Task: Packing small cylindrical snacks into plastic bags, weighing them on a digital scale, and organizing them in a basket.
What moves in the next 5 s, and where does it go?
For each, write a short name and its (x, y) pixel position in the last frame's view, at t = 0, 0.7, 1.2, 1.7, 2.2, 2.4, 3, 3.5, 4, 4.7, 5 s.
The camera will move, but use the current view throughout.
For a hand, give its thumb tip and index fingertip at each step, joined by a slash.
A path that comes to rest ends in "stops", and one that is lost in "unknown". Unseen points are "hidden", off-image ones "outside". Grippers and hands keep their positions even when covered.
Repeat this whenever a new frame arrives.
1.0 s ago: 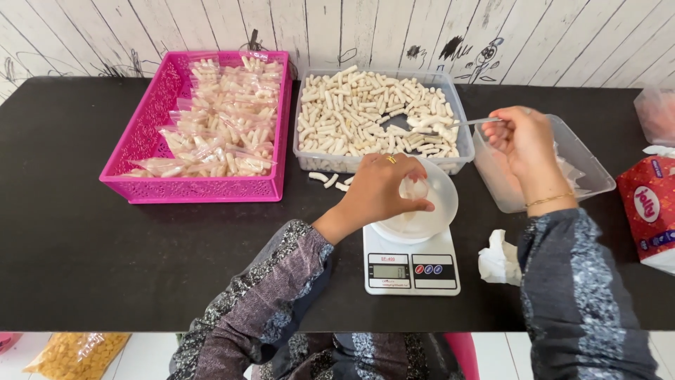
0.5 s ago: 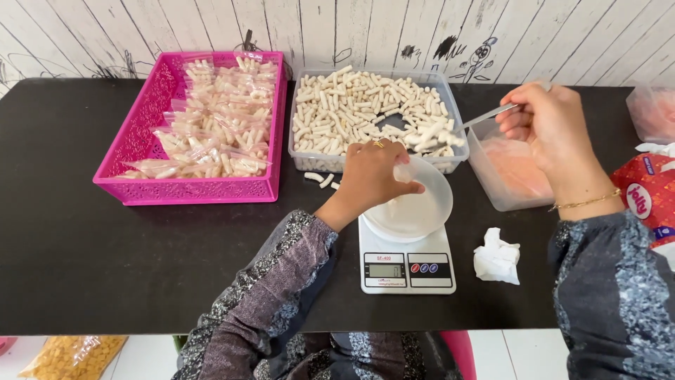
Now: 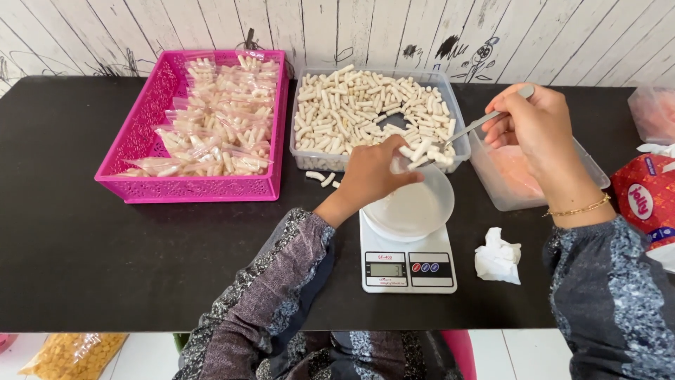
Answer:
metal spoon: (469, 128) (449, 120) (458, 122) (465, 129) (446, 148) (478, 136) (471, 115) (419, 137) (430, 131) (455, 127) (461, 124)
small clear plastic snack bag: (402, 174) (407, 167) (405, 169) (406, 172) (410, 175) (401, 180) (379, 189) (379, 189) (383, 192) (390, 195) (390, 191)
left hand: (424, 176)/(404, 148) (429, 181)/(407, 153) (426, 178)/(408, 154) (428, 181)/(412, 161) (430, 187)/(420, 165) (424, 194)/(411, 169) (386, 151)/(387, 139) (353, 166)/(354, 157) (359, 182)/(357, 179) (370, 169)/(373, 176) (374, 161)/(382, 167)
right hand: (501, 103)/(490, 114) (471, 96)/(457, 111) (492, 99)/(473, 109) (500, 107)/(485, 120) (472, 126)/(459, 141) (521, 115)/(505, 122) (514, 98)/(501, 99) (432, 128)/(426, 132) (467, 120)/(459, 124) (490, 117)/(480, 118) (498, 110)/(489, 113)

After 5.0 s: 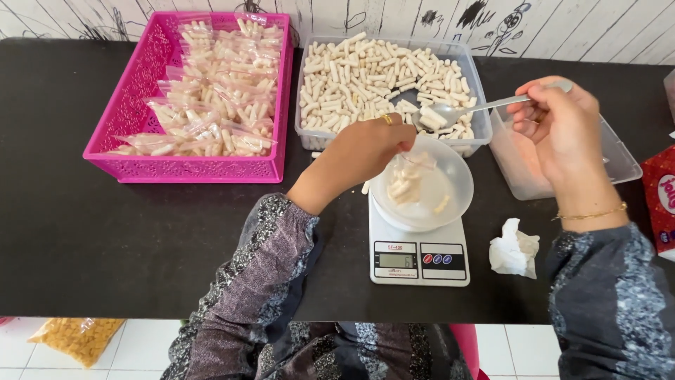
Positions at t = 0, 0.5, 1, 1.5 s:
metal spoon: (487, 106) (490, 131) (479, 136) (490, 131)
left hand: (388, 144)/(397, 152) (400, 150)/(404, 155) (408, 158)/(402, 164) (398, 156)/(402, 161)
right hand: (532, 91)/(521, 93) (536, 114)/(524, 116) (508, 113)/(498, 122) (532, 110)/(521, 120)

